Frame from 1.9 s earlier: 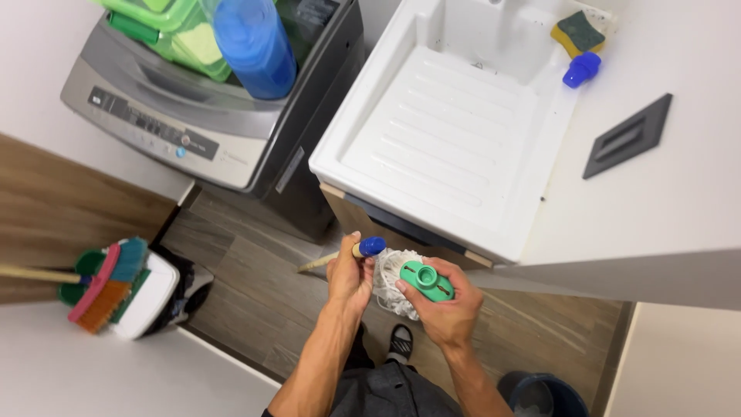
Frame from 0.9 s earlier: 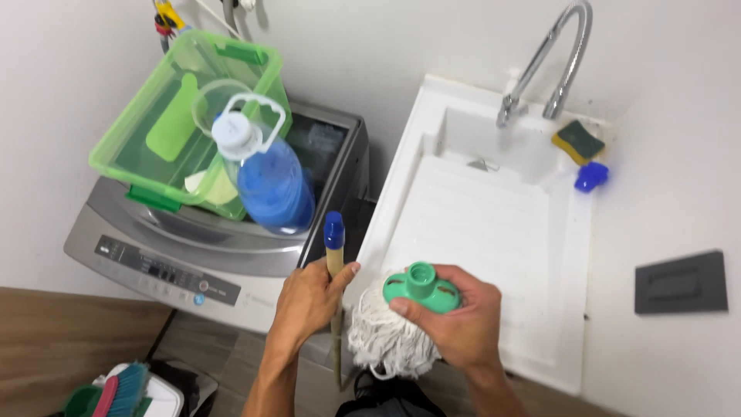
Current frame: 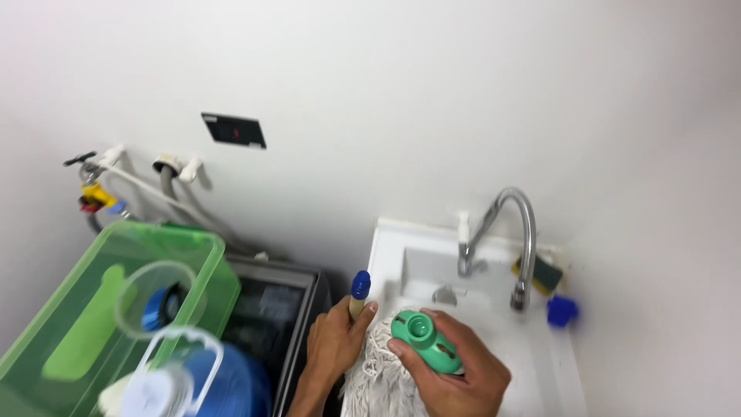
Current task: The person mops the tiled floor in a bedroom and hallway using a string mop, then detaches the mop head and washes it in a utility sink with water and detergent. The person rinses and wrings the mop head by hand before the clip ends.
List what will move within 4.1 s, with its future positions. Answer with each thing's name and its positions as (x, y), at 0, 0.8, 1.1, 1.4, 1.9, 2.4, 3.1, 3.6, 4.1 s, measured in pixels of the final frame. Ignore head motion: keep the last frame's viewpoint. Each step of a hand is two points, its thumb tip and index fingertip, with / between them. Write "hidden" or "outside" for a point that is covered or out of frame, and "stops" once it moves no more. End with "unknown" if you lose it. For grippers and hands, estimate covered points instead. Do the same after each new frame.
white string mop head with green connector: (396, 371) (419, 323) (453, 349) (475, 364) (486, 355) (462, 390) (460, 406) stops
wooden mop handle with blue tip: (355, 310) (373, 216) (370, 224) stops
left hand: (375, 305)/(362, 321) (396, 256)/(360, 224) (452, 355)/(447, 287) (486, 380)/(488, 336) (463, 372)/(473, 328) outside/(474, 389) outside/(456, 405) outside/(413, 396) outside
right hand: (391, 340)/(428, 315) (434, 320)/(453, 309) (463, 355)/(490, 332) (506, 368)/(526, 336) outside/(535, 400) outside (484, 277)/(483, 254) (483, 278)/(478, 252) (554, 322)/(568, 317)

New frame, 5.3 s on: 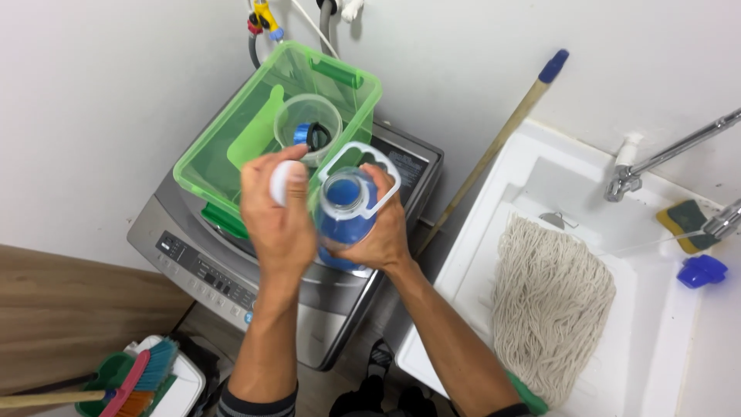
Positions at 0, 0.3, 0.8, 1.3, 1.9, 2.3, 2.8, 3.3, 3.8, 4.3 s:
clear bottle of blue detergent: (346, 220) (398, 254) (619, 394) outside outside outside outside outside (582, 344) (447, 230)
white bottle cap: (286, 183) (325, 264) (544, 377) hidden hidden hidden hidden (564, 403) (601, 278) (460, 181)
left hand: (309, 173)/(308, 154) (337, 245)/(351, 243) (559, 355)/(570, 365) (566, 416)/outside outside outside (562, 411)/outside (574, 375)/(576, 388) (663, 300)/(652, 264) (487, 203)/(478, 177)
right hand: (326, 242)/(368, 170) (383, 273)/(444, 199) (584, 374)/(674, 316) outside/(646, 365) (575, 416)/(628, 364) (564, 414)/(619, 363) (571, 413)/(625, 359) outside/(722, 385) (545, 345)/(612, 316) (428, 228)/(480, 169)

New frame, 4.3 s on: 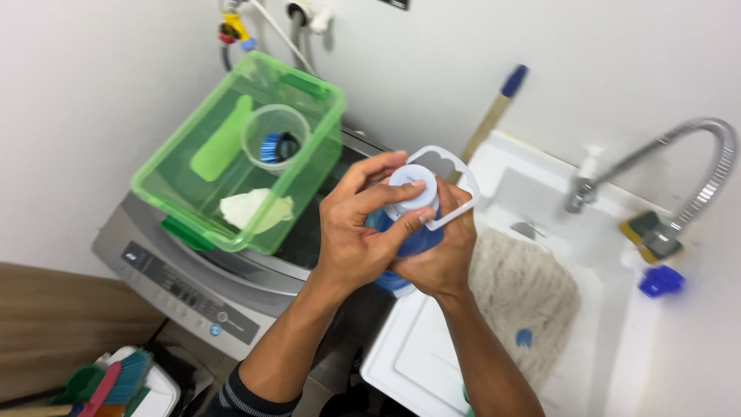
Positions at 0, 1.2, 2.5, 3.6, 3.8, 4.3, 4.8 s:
white string mop head with green connector: (521, 303) (521, 303) (528, 280) (516, 282) (516, 271) (511, 297) (507, 315)
clear bottle of blue detergent: (405, 234) (326, 198) stops
white bottle cap: (412, 186) (308, 155) (341, 162) stops
left hand: (429, 209)/(420, 184) (324, 174)/(257, 124) (529, 272)/(533, 250) (533, 341)/(502, 265) (533, 331)/(519, 249) (529, 277)/(506, 237) (523, 316)/(518, 281)
right hand: (383, 233)/(431, 174) (306, 224)/(360, 155) (589, 205)/(598, 194) (504, 280)/(524, 264) (515, 273)/(528, 244) (538, 261)/(555, 261) (506, 307)/(532, 282)

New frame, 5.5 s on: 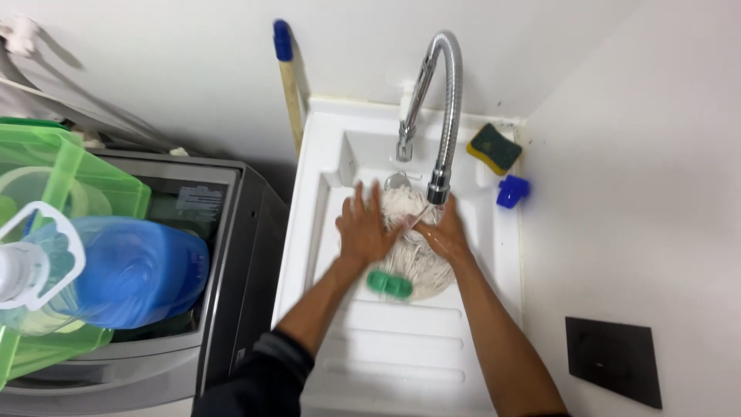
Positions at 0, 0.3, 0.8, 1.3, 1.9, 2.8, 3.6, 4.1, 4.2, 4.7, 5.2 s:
white string mop head with green connector: (408, 243) (405, 255) (410, 239) (396, 244) (391, 257) (402, 253) (392, 293) (399, 245) (399, 232) (407, 255) (414, 229)
left hand: (406, 223)/(375, 187) (439, 316)/(409, 244) (411, 247)/(413, 216) (402, 284)/(407, 259) (382, 209)/(382, 196) (414, 242)/(417, 201) (390, 250)/(387, 230) (408, 217)/(400, 202) (404, 190)/(397, 198) (424, 307)/(389, 256) (396, 221)/(387, 199)
right hand: (400, 211)/(429, 186) (427, 237)/(443, 215) (442, 251)/(462, 226) (418, 239)/(435, 216) (386, 206)/(392, 209) (424, 212)/(426, 192) (383, 282)/(396, 248) (397, 244)/(409, 227) (406, 234)/(411, 228) (427, 288)/(471, 261) (417, 302)/(422, 290)

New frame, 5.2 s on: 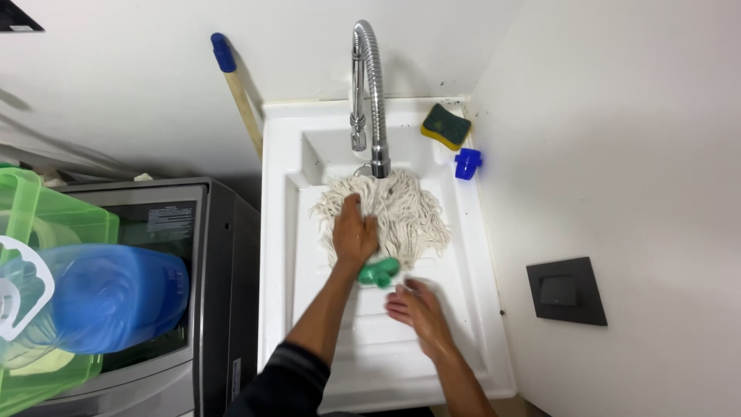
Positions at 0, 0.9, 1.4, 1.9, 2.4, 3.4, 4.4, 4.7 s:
white string mop head with green connector: (388, 222) (382, 213) (372, 209) (377, 240) (371, 242) (379, 269) (374, 298) (378, 275)
left hand: (370, 217)/(359, 198) (337, 211)/(383, 230) (360, 186)/(402, 186) (374, 260)/(352, 244) (350, 200)/(351, 207) (387, 247)/(377, 238) (373, 256)/(368, 226) (378, 251)/(378, 244)
right hand: (401, 290)/(405, 279) (382, 194)/(399, 178) (386, 271)/(369, 234) (393, 318)/(382, 292) (361, 220)/(370, 216) (374, 272)/(381, 229) (371, 276)/(388, 219) (376, 265)/(372, 239)

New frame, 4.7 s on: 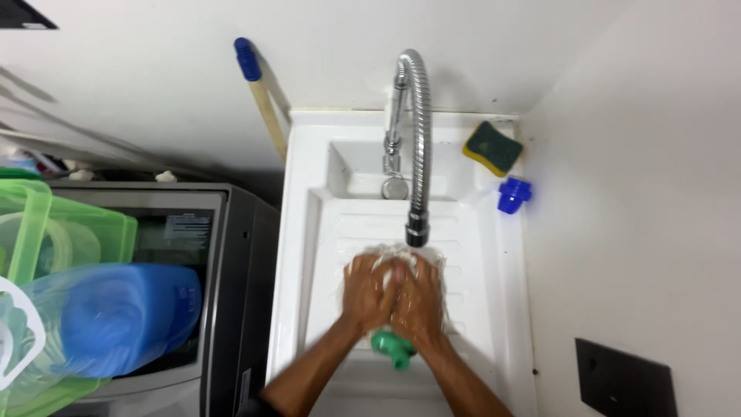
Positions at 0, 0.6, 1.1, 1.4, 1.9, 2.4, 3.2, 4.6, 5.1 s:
white string mop head with green connector: (395, 299) (401, 256) (387, 240) (395, 239) (395, 252) (385, 271) (398, 278) (398, 269) (396, 267)
left hand: (397, 276)/(398, 264) (389, 205)/(374, 211) (384, 254)/(376, 251) (348, 220)/(391, 235) (373, 253)/(384, 264) (421, 353)/(378, 280) (417, 340)/(383, 280) (417, 342)/(387, 282) (423, 339)/(396, 293)
right hand: (394, 286)/(392, 257) (386, 248)/(429, 200) (389, 273)/(411, 241) (404, 247)/(420, 202) (412, 344)/(381, 311) (348, 232)/(367, 185) (389, 307)/(404, 292) (390, 296)/(409, 292) (388, 293)/(406, 284)

